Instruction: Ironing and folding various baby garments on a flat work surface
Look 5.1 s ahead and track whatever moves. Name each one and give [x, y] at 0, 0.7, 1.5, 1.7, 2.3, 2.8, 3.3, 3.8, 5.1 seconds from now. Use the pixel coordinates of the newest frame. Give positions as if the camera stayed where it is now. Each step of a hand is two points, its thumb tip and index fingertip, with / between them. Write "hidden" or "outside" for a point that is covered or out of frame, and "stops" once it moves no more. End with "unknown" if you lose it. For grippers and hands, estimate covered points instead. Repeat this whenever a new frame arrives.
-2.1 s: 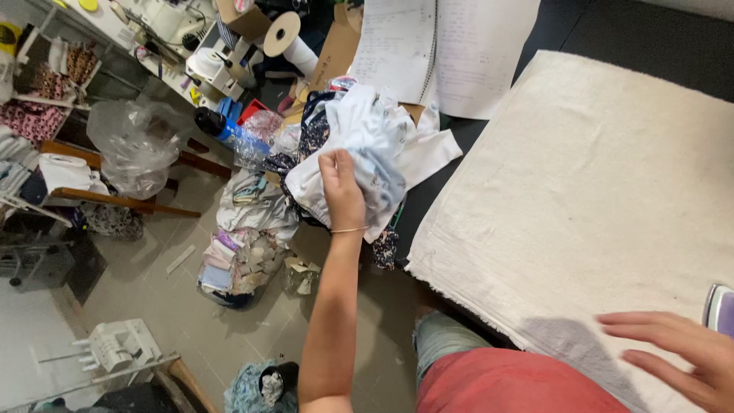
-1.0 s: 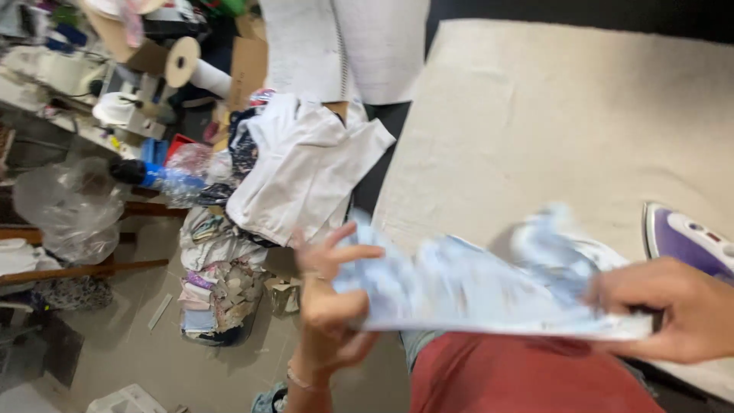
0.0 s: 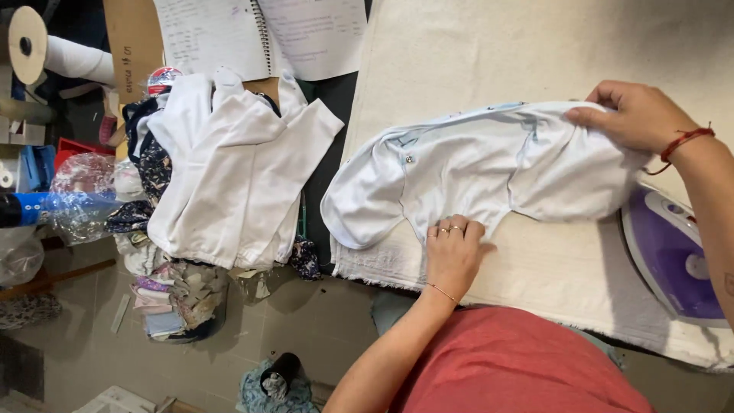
light blue printed baby bodysuit: [470, 172] [496, 194] [464, 180] [465, 177] [485, 163] [492, 166] [472, 202] [486, 207] [501, 186]
purple and white iron: [677, 252] [675, 253] [483, 138] [480, 190] [450, 182] [426, 163] [466, 171] [490, 214] [516, 249]
left hand: [494, 248]/[476, 235] [481, 192]/[481, 190] [425, 122]/[413, 130] [420, 123]/[411, 128] [416, 120]/[407, 128] [405, 113]/[394, 121] [457, 265]/[468, 270] [514, 285]/[519, 285] [423, 262]/[427, 274]
right hand: [569, 114]/[585, 123] [684, 242]/[681, 244] [510, 156]/[530, 124] [499, 206]/[526, 171] [469, 210]/[476, 173] [446, 187]/[451, 145] [487, 196]/[483, 152] [493, 202]/[481, 161] [495, 269]/[481, 229]

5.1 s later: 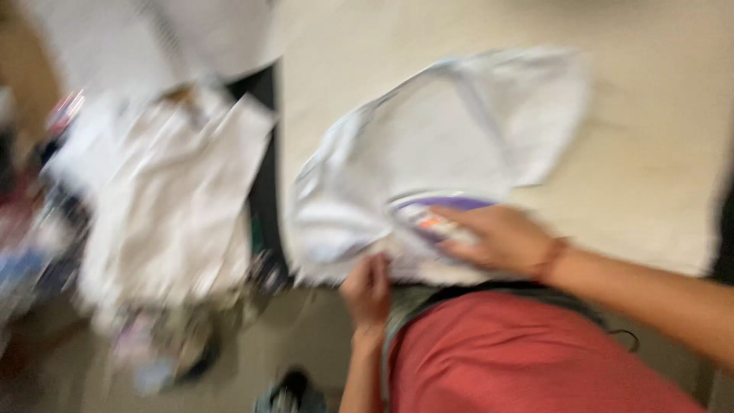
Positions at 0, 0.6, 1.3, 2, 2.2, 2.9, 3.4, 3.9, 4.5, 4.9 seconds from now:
light blue printed baby bodysuit: [442, 161] [438, 147] [401, 147] [401, 147] [401, 147] [401, 147] [429, 138] [418, 132] [422, 150] [410, 172]
purple and white iron: [453, 226] [426, 205] [453, 164] [442, 138] [441, 150] [454, 173] [378, 167] [449, 222] [614, 221] [622, 209]
left hand: [377, 256]/[385, 267] [341, 226]/[359, 239] [320, 189]/[327, 207] [395, 156]/[396, 171] [375, 116]/[396, 106] [325, 60]/[329, 63] [338, 117]/[323, 126] [320, 112]/[311, 100] [560, 112]/[554, 109] [422, 245]/[409, 250]
right hand: [447, 247]/[426, 210] [414, 211]/[408, 166] [435, 144]/[461, 113] [430, 108]/[449, 77] [433, 120]/[454, 94] [448, 149]/[469, 120] [357, 151]/[371, 119] [437, 225]/[444, 180] [640, 195]/[667, 178] [632, 189]/[658, 170]

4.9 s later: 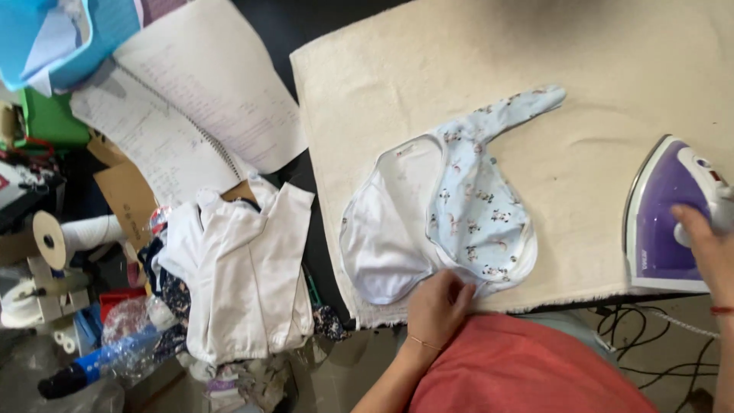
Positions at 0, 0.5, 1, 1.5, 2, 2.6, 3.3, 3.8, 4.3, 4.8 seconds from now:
light blue printed baby bodysuit: [447, 218] [452, 220] [455, 203] [465, 189] [465, 203] [437, 188] [442, 192] [442, 194] [441, 187] [442, 198]
purple and white iron: [677, 218] [697, 200] [697, 200] [697, 200] [697, 200] [684, 223] [524, 136] [531, 106] [554, 103] [569, 135]
left hand: [470, 286]/[458, 291] [437, 197]/[421, 185] [439, 134]/[437, 135] [445, 132]/[450, 120] [481, 142]/[493, 97] [598, 114]/[623, 91] [426, 117]/[417, 119] [424, 116]/[417, 118] [425, 113]/[419, 116] [413, 153]/[420, 150]
right hand: [676, 203]/[700, 180] [511, 218]/[517, 216] [563, 68]/[581, 51] [561, 58]/[574, 42] [568, 72]/[589, 28] [684, 193]/[725, 178] [505, 135]/[504, 101] [504, 77]/[523, 50] [531, 74]/[551, 44] [546, 108]/[574, 83]

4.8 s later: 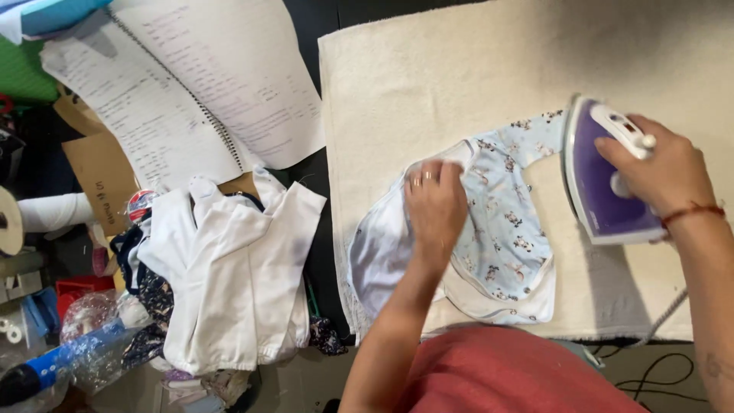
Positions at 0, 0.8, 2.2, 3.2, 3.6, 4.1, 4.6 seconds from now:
light blue printed baby bodysuit: [476, 224] [457, 223] [450, 235] [451, 239] [450, 225] [460, 209] [460, 209]
purple and white iron: [611, 172] [505, 260] [522, 205] [521, 225] [519, 256] [497, 226] [504, 249]
left hand: [450, 171]/[458, 169] [432, 240]/[430, 238] [499, 302]/[493, 298] [438, 231]/[425, 233] [420, 231]/[415, 235] [414, 225]/[409, 228] [413, 224]/[410, 229]
right hand: [603, 145]/[630, 120] [504, 256]/[521, 220] [511, 210]/[499, 173] [511, 232]/[499, 193] [502, 290]/[471, 260] [481, 250]/[459, 223] [490, 265]/[473, 225]

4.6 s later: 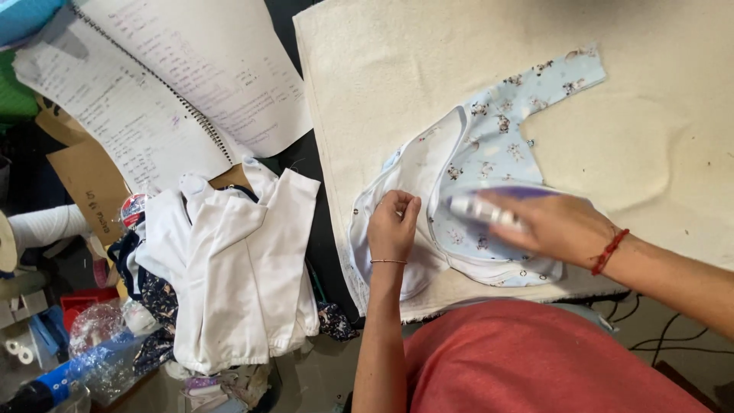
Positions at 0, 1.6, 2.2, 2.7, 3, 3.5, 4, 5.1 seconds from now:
light blue printed baby bodysuit: [464, 178] [484, 192] [489, 194] [489, 185] [496, 187] [495, 174] [493, 177] [499, 170]
purple and white iron: [510, 218] hidden [688, 204] [688, 204] [688, 204] [688, 204] [688, 204] [706, 191]
left hand: [415, 199]/[412, 205] [375, 262]/[353, 267] [490, 271]/[489, 259] [345, 220]/[350, 197] [428, 162]/[430, 147] [480, 213]/[480, 201] [488, 238]/[492, 243] [518, 218]/[493, 161]

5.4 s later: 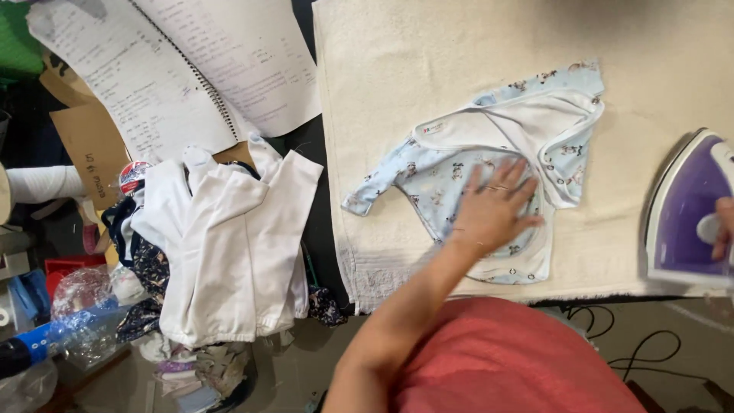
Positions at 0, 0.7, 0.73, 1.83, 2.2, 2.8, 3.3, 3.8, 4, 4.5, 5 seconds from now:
light blue printed baby bodysuit: [482, 166] [451, 171] [449, 177] [472, 183] [465, 169] [475, 163] [469, 186] [438, 205] [435, 214] [459, 164] [460, 164]
purple and white iron: [624, 211] [505, 206] [522, 211] [503, 249] [465, 224] [438, 190] [524, 220] [463, 195] [461, 198] [459, 192] [459, 192]
left hand: [530, 217]/[524, 174] [391, 160]/[375, 159] [390, 162]/[374, 161] [375, 155]/[369, 164] [373, 153]/[370, 163] [368, 150]/[366, 164] [368, 152]/[364, 165] [351, 204]/[337, 206] [326, 215]/[321, 201] [343, 203]/[345, 204] [351, 202]/[344, 194]

